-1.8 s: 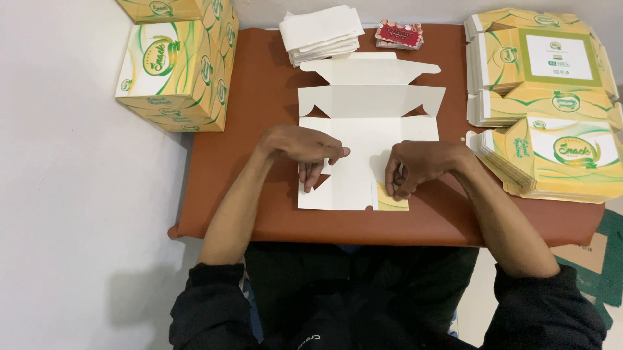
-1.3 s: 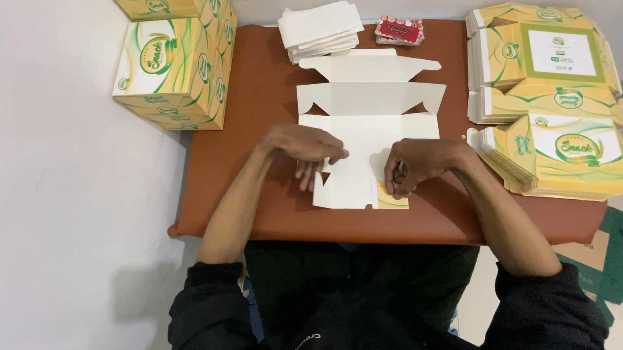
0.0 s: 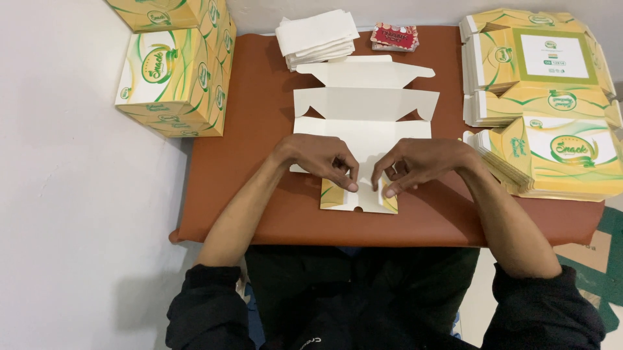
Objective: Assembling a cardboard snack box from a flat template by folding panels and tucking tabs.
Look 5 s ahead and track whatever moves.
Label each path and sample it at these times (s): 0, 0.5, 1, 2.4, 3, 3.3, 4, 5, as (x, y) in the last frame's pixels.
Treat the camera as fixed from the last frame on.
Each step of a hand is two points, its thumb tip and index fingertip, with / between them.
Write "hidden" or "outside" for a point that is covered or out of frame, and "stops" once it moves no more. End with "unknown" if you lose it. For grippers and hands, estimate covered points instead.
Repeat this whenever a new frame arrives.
yellow cardboard snack box: (362, 141) (363, 139) (363, 138) (440, 105) (441, 105) (429, 105) (428, 99) (421, 99)
left hand: (355, 194)/(350, 191) (345, 160)/(346, 154) (328, 164)/(340, 134) (356, 131)/(360, 119) (358, 151)/(351, 151) (340, 139)/(334, 140) (360, 135)/(349, 135) (372, 137)/(375, 128)
right hand: (386, 197)/(370, 188) (410, 127)/(404, 122) (425, 112)/(440, 73) (539, 72)/(545, 97) (457, 181)/(426, 138) (437, 175)/(412, 147) (417, 126)/(408, 115) (403, 137)/(400, 131)

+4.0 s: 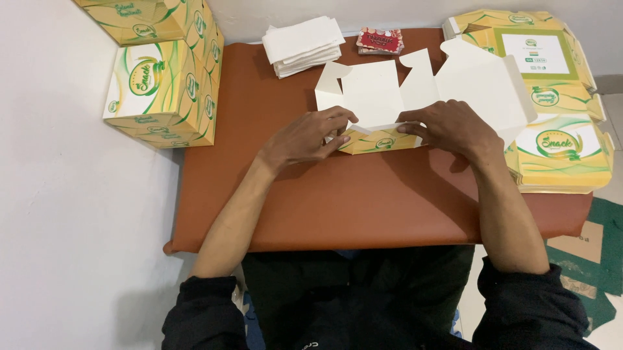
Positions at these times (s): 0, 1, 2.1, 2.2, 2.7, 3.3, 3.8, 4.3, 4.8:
yellow cardboard snack box: (414, 101) (407, 101) (403, 100) (405, 100) (399, 95) (394, 95) (381, 100) (369, 120) (366, 130)
left hand: (348, 139)/(338, 140) (361, 141)/(363, 132) (364, 140)/(360, 132) (364, 138)/(361, 132) (362, 138)/(361, 132) (362, 142)/(360, 135) (364, 141)/(360, 135) (335, 109)/(342, 108) (344, 152)/(344, 137)
right hand: (405, 128)/(395, 118) (392, 140)/(389, 134) (448, 171)/(413, 123) (452, 161)/(413, 123) (393, 132)/(392, 125) (378, 142)/(378, 133) (391, 149)/(385, 147) (417, 128)/(407, 127) (382, 192)/(363, 161)

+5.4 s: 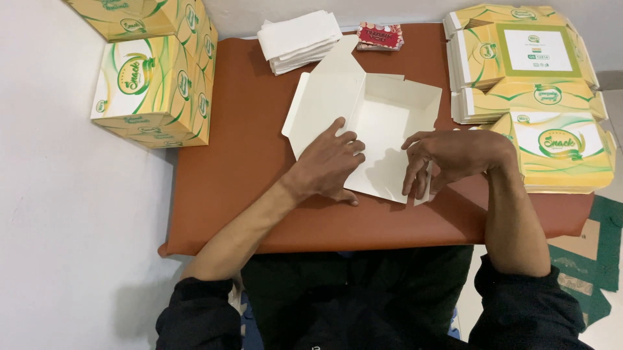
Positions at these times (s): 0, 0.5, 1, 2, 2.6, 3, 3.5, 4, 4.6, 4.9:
yellow cardboard snack box: (368, 126) (361, 123) (353, 115) (354, 122) (358, 124) (359, 125) (361, 130) (347, 116) (348, 112) (348, 104)
left hand: (359, 206)/(347, 164) (369, 170)/(347, 169) (370, 145)/(358, 141) (342, 85)/(336, 55) (378, 81)/(382, 77) (377, 88)/(383, 72) (362, 93)/(391, 48) (341, 78)/(377, 43) (339, 161)/(352, 151) (319, 153)/(327, 154)
right hand: (427, 201)/(406, 201) (422, 195)/(393, 177) (409, 146)/(404, 135) (396, 94)/(393, 76) (394, 88)/(385, 79) (396, 88)/(386, 78) (397, 85)/(381, 73) (435, 154)/(395, 158) (399, 183)/(373, 162) (386, 159)/(382, 151)

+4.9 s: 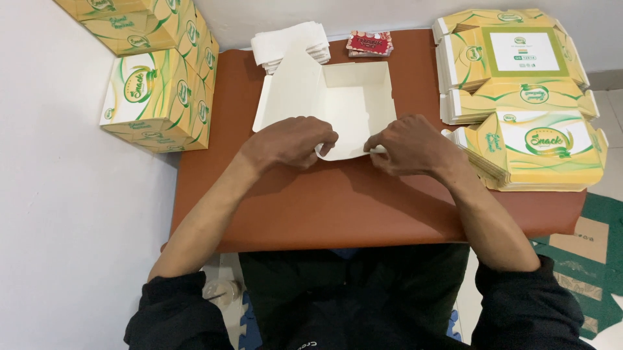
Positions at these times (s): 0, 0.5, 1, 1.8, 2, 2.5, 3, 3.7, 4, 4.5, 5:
yellow cardboard snack box: (336, 107) (334, 104) (336, 101) (331, 119) (331, 119) (331, 120) (331, 120) (331, 122) (330, 121) (330, 121) (339, 130)
left hand: (309, 154)/(317, 154) (298, 155)/(303, 150) (303, 148)/(307, 143) (327, 147)/(332, 138) (327, 146)/(328, 141) (337, 146)/(338, 146) (348, 152)/(346, 150) (348, 154)/(349, 147) (348, 153)/(350, 148) (348, 155)/(351, 147) (344, 166)/(357, 163)
right hand: (374, 159)/(372, 152) (379, 137)/(372, 138) (386, 124)/(381, 127) (376, 143)/(380, 155) (377, 142)/(382, 155) (370, 140)/(367, 151) (394, 161)/(371, 148) (389, 142)/(388, 140) (380, 150)/(386, 146) (373, 155)/(383, 148) (370, 117)/(365, 97)

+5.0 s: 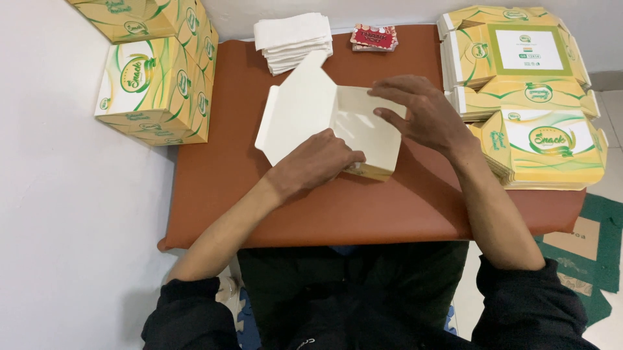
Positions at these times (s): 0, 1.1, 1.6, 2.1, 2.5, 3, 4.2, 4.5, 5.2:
yellow cardboard snack box: (343, 124) (352, 136) (348, 93) (350, 102) (349, 107) (349, 107) (347, 101) (347, 102) (362, 115)
left hand: (347, 161)/(359, 159) (281, 88)/(270, 75) (302, 62)/(307, 39) (309, 88)/(314, 57) (309, 97)/(318, 68) (312, 108)/(319, 76) (330, 119)/(345, 105) (331, 119)/(343, 105) (338, 153)/(332, 90)
right hand: (375, 111)/(370, 91) (401, 79)/(411, 60) (419, 67)/(430, 59) (402, 77)/(401, 52) (399, 86)/(395, 64) (389, 100)/(388, 77) (373, 115)/(364, 98) (371, 113)/(363, 97) (410, 83)/(416, 50)

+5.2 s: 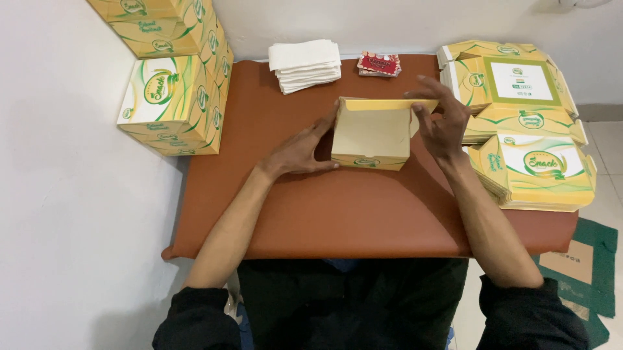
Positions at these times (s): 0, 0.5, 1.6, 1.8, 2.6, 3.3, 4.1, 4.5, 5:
yellow cardboard snack box: (373, 133) (400, 133) (363, 173) (363, 173) (363, 173) (365, 181) (370, 183) (369, 187) (361, 136)
red thank-you card: (379, 63) (379, 63) (377, 64) (377, 63) (386, 79) (360, 199) stops
white folded napkin: (304, 54) (304, 54) (304, 54) (304, 54) (304, 54) (302, 54) (321, 64) (359, 214) (359, 214)
left hand: (345, 169)/(341, 110) (329, 182)/(348, 121) (320, 110)/(311, 99) (317, 109)/(307, 96) (306, 103)/(310, 101) (276, 49)/(257, 68) (315, 78)/(300, 76) (343, 185)/(326, 179) (313, 89)/(314, 72)
right hand: (414, 107)/(419, 78) (433, 97)/(454, 42) (383, 85)/(382, 63) (396, 74)/(397, 76) (406, 91)/(404, 85) (406, 153)/(414, 119) (420, 132)/(415, 114) (418, 143)/(413, 132) (432, 109)/(450, 67)

